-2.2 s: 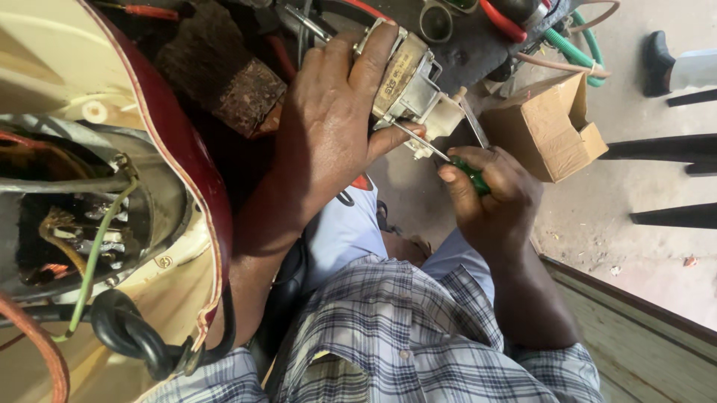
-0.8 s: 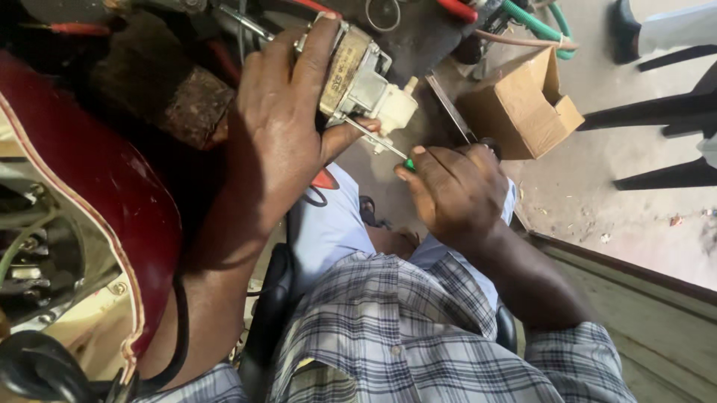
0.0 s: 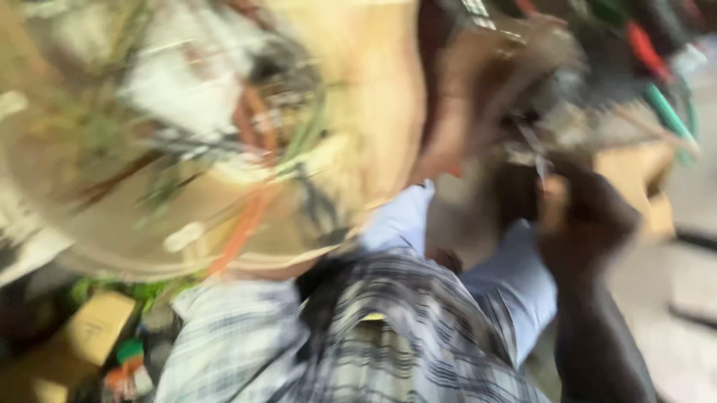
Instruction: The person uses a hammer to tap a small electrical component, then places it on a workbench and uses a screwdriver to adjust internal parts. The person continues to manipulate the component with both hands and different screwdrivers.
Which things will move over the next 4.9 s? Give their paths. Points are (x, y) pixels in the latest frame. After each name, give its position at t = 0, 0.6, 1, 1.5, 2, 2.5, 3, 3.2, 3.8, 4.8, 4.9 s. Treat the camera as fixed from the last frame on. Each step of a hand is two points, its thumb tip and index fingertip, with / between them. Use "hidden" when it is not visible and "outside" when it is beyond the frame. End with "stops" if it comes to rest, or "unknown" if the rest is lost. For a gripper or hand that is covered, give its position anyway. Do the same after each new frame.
small electric motor with white plastic gearbox: (543, 84) (577, 55) (545, 114) (523, 97) (503, 94) (504, 94) (488, 96) (473, 86) (459, 76) (507, 91) (510, 84)
small green-handled screwdriver: (544, 174) (605, 90) (562, 136) (517, 159) (538, 189) (590, 167) (527, 205) (491, 220) outside (484, 230) (492, 214)
left hand: (514, 115)/outside (549, 72)/outside (539, 105)/outside (505, 127)/(522, 20) (495, 129)/(511, 24) (491, 130)/(509, 28) (475, 129)/(496, 27) (454, 118)/(471, 26) (435, 110)/(444, 33) (489, 134)/(503, 29) (491, 139)/(505, 25)
right hand: (554, 174)/(558, 168) (595, 74)/(612, 58) (580, 156)/(584, 111) (511, 180)/(519, 146) (531, 199)/(543, 182) (579, 182)/(595, 159) (516, 210)/(524, 199) (482, 223)/(491, 212) outside (484, 244)/(479, 221) (492, 227)/(489, 207)

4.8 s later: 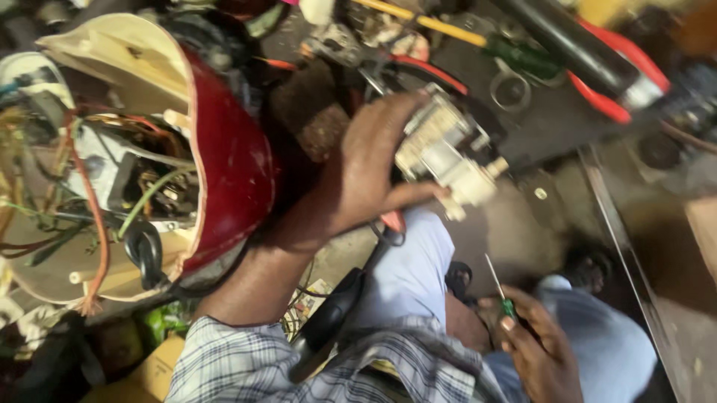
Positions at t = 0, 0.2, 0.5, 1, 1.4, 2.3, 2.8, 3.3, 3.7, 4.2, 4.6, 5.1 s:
small electric motor with white plastic gearbox: (444, 151) (447, 145) (457, 158) (462, 163) (428, 170) hidden hidden hidden (447, 155) (451, 155) (444, 174) (434, 155)
small green-handled screwdriver: (506, 305) (520, 286) (576, 245) (535, 266) outside outside (467, 368) (482, 354) (568, 265) outside (372, 60) (372, 60)
left hand: (441, 196)/(419, 95) (443, 201)/(422, 91) (449, 215)/(438, 113) (455, 212)/(442, 119) (427, 201)/(412, 122) unknown
right hand: (506, 322)/(501, 293) (521, 301)/(517, 275) (571, 259)/(570, 239) (529, 284)/(537, 254) outside/(479, 400) outside outside/(469, 381) (474, 385)/(479, 352) (546, 296)/(561, 264) outside outside outside

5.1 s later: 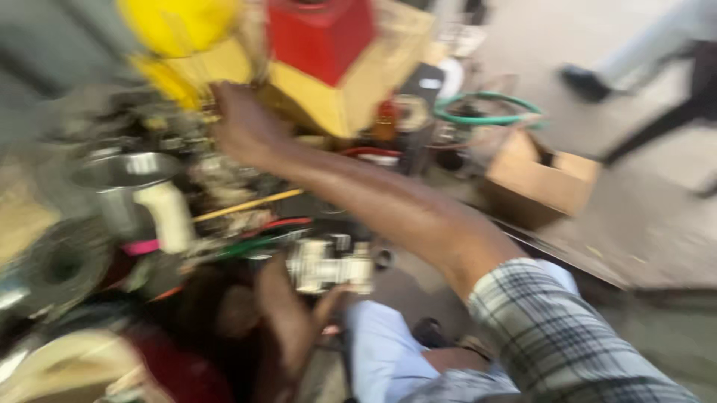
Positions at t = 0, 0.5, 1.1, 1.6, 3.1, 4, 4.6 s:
small electric motor with white plastic gearbox: (330, 266) (312, 285) (308, 283) (304, 260) (326, 259) stops
red-handled screwdriver: hidden (410, 199) (439, 246) (384, 376) (396, 277) (395, 272) (399, 263)
left hand: (346, 288)/(284, 248) (335, 299)/(283, 257) (326, 280)/(277, 237) (321, 281)/(272, 240) (350, 258)/(307, 225) (353, 253)/(309, 224) (351, 251)/(308, 220)
right hand: (217, 123)/(215, 103) (415, 227)/(407, 191) (447, 258)/(436, 244) (414, 389)/(399, 354) (416, 294)/(411, 276) (415, 290)/(411, 272) (418, 282)/(411, 260)

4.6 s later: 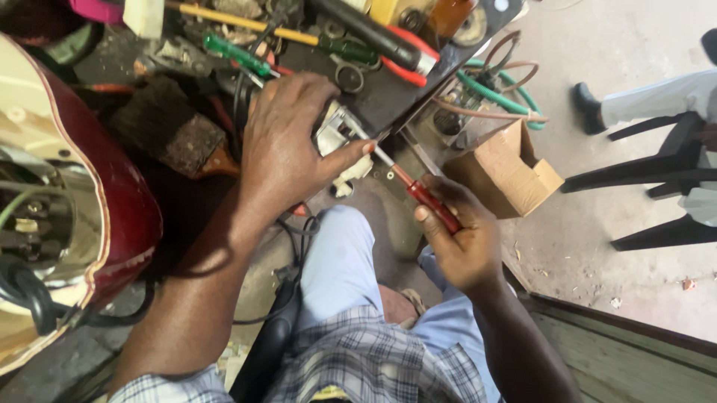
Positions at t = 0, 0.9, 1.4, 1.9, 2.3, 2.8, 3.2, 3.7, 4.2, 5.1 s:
red-handled screwdriver: (410, 184) (407, 182) (412, 179) (415, 168) (421, 179) (411, 184) (411, 184) (411, 183) (396, 183) (410, 182)
left hand: (369, 147)/(335, 86) (369, 151)/(337, 87) (345, 155)/(318, 109) (364, 152)/(333, 92) (374, 148)/(335, 85) (372, 148)/(333, 88) (372, 147)/(332, 87) (372, 149)/(332, 89) (355, 153)/(328, 95) (358, 145)/(327, 89)
right hand: (422, 212)/(425, 185) (417, 210)/(424, 182) (424, 209)/(453, 184) (454, 199)/(461, 187) (460, 214)/(468, 203) (435, 231)/(448, 231) (433, 229)/(447, 240) (435, 230)/(450, 242) (420, 244)/(433, 244) (424, 229)/(435, 208)

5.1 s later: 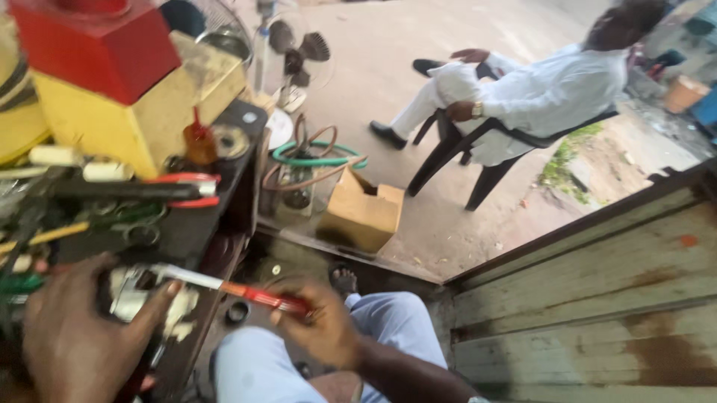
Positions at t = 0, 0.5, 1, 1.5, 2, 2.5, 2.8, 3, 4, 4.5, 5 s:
small electric motor with white plastic gearbox: (146, 296) (145, 302) (142, 297) (147, 296) (147, 296) (147, 299) (148, 305) (138, 312) (131, 322) (123, 325) (123, 320)
red-handled screwdriver: (237, 290) (251, 299) (254, 287) (241, 294) (241, 292) (233, 293) (231, 297) (226, 301) (219, 302) stops
left hand: (169, 292)/(106, 266) (174, 294)/(114, 267) (177, 288)/(102, 261) (179, 288)/(106, 262) (180, 290)/(108, 261) (178, 291)/(107, 264) (176, 300)/(119, 277) (162, 305)/(104, 283) (158, 310)/(117, 286) (147, 319)/(107, 302) (146, 321)/(104, 308)
right hand: (275, 319)/(272, 296) (295, 323)/(305, 302) (292, 311)/(298, 293) (276, 318)/(279, 310) (275, 311)/(277, 283) (264, 308)/(262, 295) (253, 317)/(257, 289) (250, 325)/(250, 301) (246, 325)/(241, 298) (240, 322)/(244, 293) (257, 315)/(245, 295)

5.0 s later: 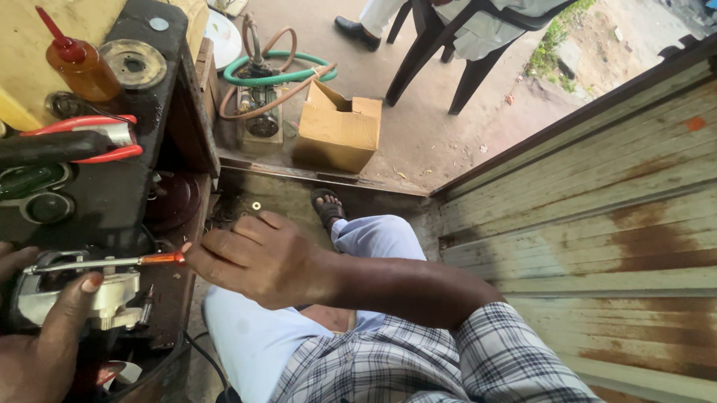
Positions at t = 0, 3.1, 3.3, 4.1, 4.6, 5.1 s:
small electric motor with white plastic gearbox: (69, 291) hidden hidden (89, 275) stops
red-handled screwdriver: (162, 259) (453, 247) (443, 248) hidden hidden hidden
right hand: (215, 270)/(193, 251) (452, 255)/(457, 248) (444, 258)/(443, 251) (464, 400)/(471, 401) (457, 382)/(462, 380) (455, 376)/(461, 376)

